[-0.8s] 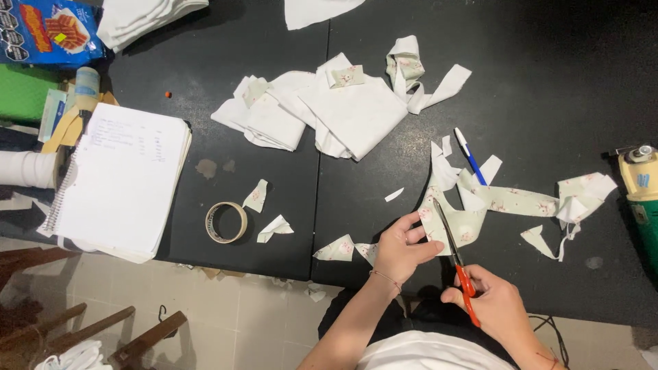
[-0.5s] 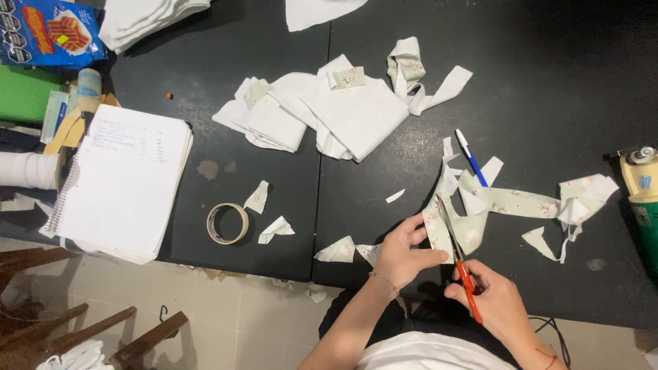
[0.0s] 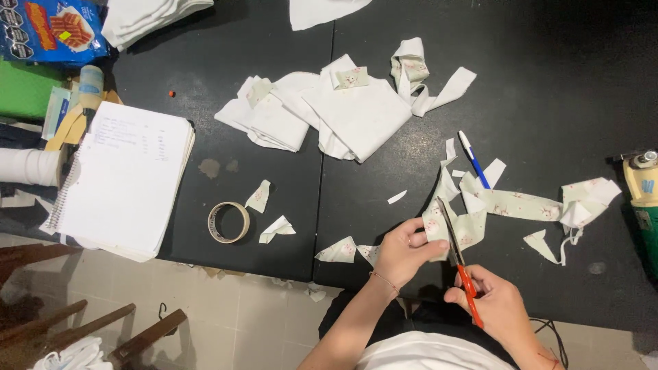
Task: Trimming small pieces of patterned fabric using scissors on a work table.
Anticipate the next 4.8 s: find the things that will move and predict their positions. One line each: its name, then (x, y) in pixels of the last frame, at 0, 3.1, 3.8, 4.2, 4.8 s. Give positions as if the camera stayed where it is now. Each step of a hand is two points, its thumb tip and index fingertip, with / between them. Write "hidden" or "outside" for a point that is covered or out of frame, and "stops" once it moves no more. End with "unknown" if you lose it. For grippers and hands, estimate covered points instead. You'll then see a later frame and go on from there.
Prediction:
red-handled scissors: (462, 267) (455, 266) (496, 319) (476, 298) (482, 288)
curved floral fabric piece: (455, 221) (447, 227) (444, 231) (442, 227) (451, 233)
left hand: (444, 244)/(439, 223) (310, 94)/(313, 84) (415, 254)/(403, 260) (437, 264)/(442, 259) (438, 264)/(433, 252)
right hand: (446, 294)/(456, 292) (450, 307)/(452, 289) (500, 353)/(495, 346) (485, 332)/(481, 322) (497, 333)/(489, 310)

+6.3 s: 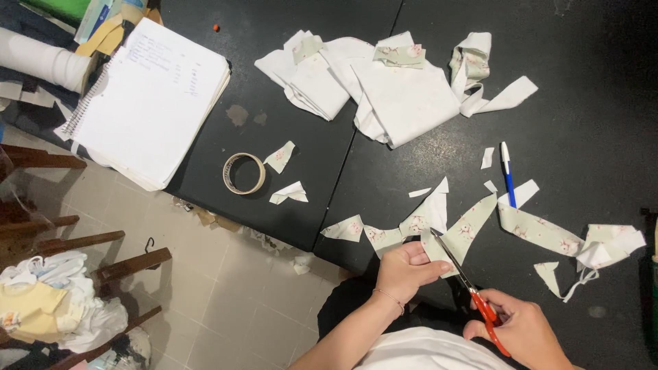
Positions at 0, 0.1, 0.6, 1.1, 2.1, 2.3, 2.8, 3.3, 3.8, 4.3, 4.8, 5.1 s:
red-handled scissors: (472, 291) (471, 290) (470, 290) (456, 283) (445, 244) (423, 240) (397, 231) (397, 231) (397, 231) (397, 231) (397, 231) hidden
larger folded white fabric stack: (404, 101) (404, 101) (404, 101) (404, 101) (404, 101) (404, 101) (404, 101) (402, 93) (429, 126) (404, 82) (396, 82) (370, 21)
stack of floral fabric rectangles: (400, 56) (400, 56) (400, 56) (400, 56) (400, 56) (400, 56) (400, 56) (449, 56) (483, 42) (415, 89) hidden hidden
curved floral fabric piece: (463, 234) (463, 234) (472, 223) stops
left hand: (450, 266)/(446, 250) (450, 269)/(445, 249) (424, 253)/(424, 248) (411, 268)/(414, 270) (309, 86)/(312, 87) (312, 47)/(309, 41) (302, 41)/(299, 32) (372, 75)/(353, 82) (478, 197)/(480, 187) (419, 113)/(419, 112) (371, 113)/(383, 153) outside
right hand: (467, 334)/(475, 317) (465, 330)/(469, 310) (475, 329)/(468, 312) (475, 320)/(462, 306) (423, 236)/(424, 223) (425, 233)/(427, 221) (399, 109)/(401, 90) (455, 41)/(461, 43) (488, 48)/(487, 36) (473, 69)/(465, 63) (413, 101)/(416, 105) (383, 48)/(392, 33)

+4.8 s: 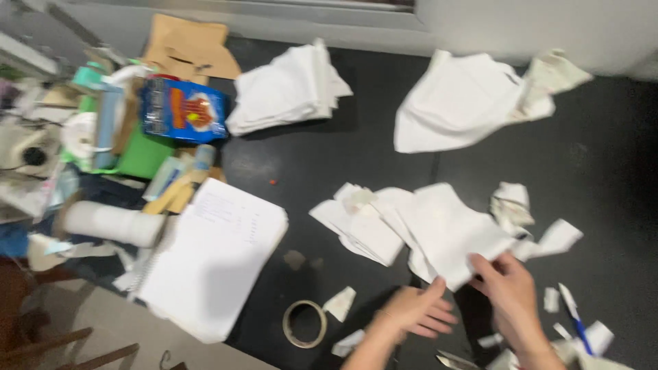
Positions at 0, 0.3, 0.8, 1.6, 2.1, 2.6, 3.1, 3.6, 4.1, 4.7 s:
red-handled scissors: (458, 362) hidden hidden hidden hidden hidden hidden outside outside outside
larger folded white fabric stack: (452, 234) (430, 196) (279, 76) (279, 76) (279, 76) (279, 76) (279, 76) hidden hidden hidden
smaller folded white fabric stack: (365, 228) (365, 228) (365, 228) (371, 226) (385, 229) (373, 226) (325, 121) (303, 89) stops
small floral fabric patches: (357, 199) (357, 199) (357, 199) (424, 194) (452, 195) hidden hidden hidden hidden hidden
small folded white fabric scrap: (349, 343) (349, 343) (349, 343) (349, 343) (349, 343) (349, 343) (349, 343) (349, 343) (365, 352) hidden
left hand: (439, 272)/(451, 303) (401, 192)/(391, 182) (319, 152)/(319, 146) (331, 213)/(326, 215) (427, 264)/(431, 248) (361, 215)/(328, 192) (314, 118)/(304, 108) (364, 288)/(342, 269) (379, 357)/(368, 347) outside
right hand: (477, 259)/(479, 261) (457, 234)/(460, 217) (393, 218)/(393, 214) (424, 198)/(430, 193) (450, 198)/(460, 183) (466, 228)/(467, 215) (415, 270)/(414, 254) outside outside outside

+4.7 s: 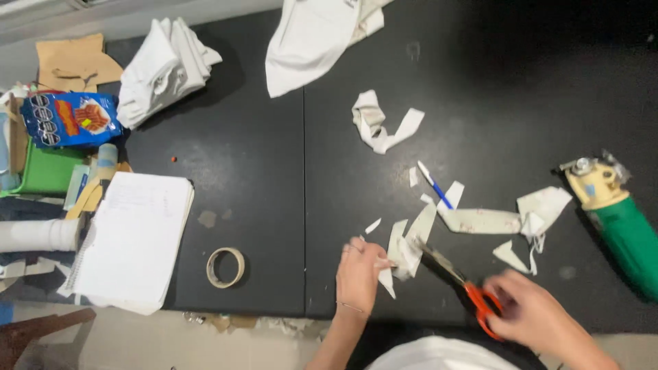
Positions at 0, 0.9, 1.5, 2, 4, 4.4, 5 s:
blue and white pen: (435, 186) (443, 169) (532, 180) (562, 191) hidden hidden hidden
long floral fabric strip: (496, 221) (531, 203) (447, 189) (433, 176) hidden hidden hidden
twisted floral and white fabric strip: (376, 123) (376, 123) (376, 123) (429, 153) hidden hidden hidden
large white and floral cloth: (314, 41) (314, 41) (314, 41) (314, 41) (317, 33) (258, 179) outside
left hand: (381, 262)/(382, 258) (447, 207)/(440, 197) (412, 152)/(400, 148) (411, 159)/(400, 140) unknown
right hand: (487, 317)/(483, 297) (448, 195)/(458, 191) (530, 205)/(540, 193) (430, 185)/(444, 148) (315, 90)/(299, 74) (250, 226)/(248, 210) outside

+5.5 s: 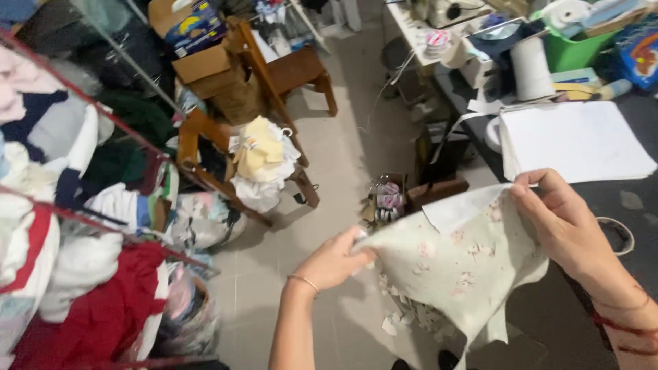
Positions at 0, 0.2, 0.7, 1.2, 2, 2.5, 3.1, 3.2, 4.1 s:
large white and floral cloth: (458, 257) (457, 269) (412, 275) (417, 299) (405, 302) (389, 305) (385, 311) (356, 333) outside
left hand: (374, 251)/(363, 248) (302, 272)/(301, 236) (339, 273)/(339, 249) (341, 290)/(342, 253) (352, 317)/(360, 266) (348, 297)/(345, 277) (325, 297)/(326, 296) (322, 319)/(317, 307) outside
right hand: (519, 188)/(516, 194) (571, 248)/(562, 219) (465, 224)/(450, 221) (509, 242)/(485, 227) (437, 256)/(421, 234) (423, 262)/(410, 243) (394, 250)/(406, 246) (368, 286)/(365, 286) outside

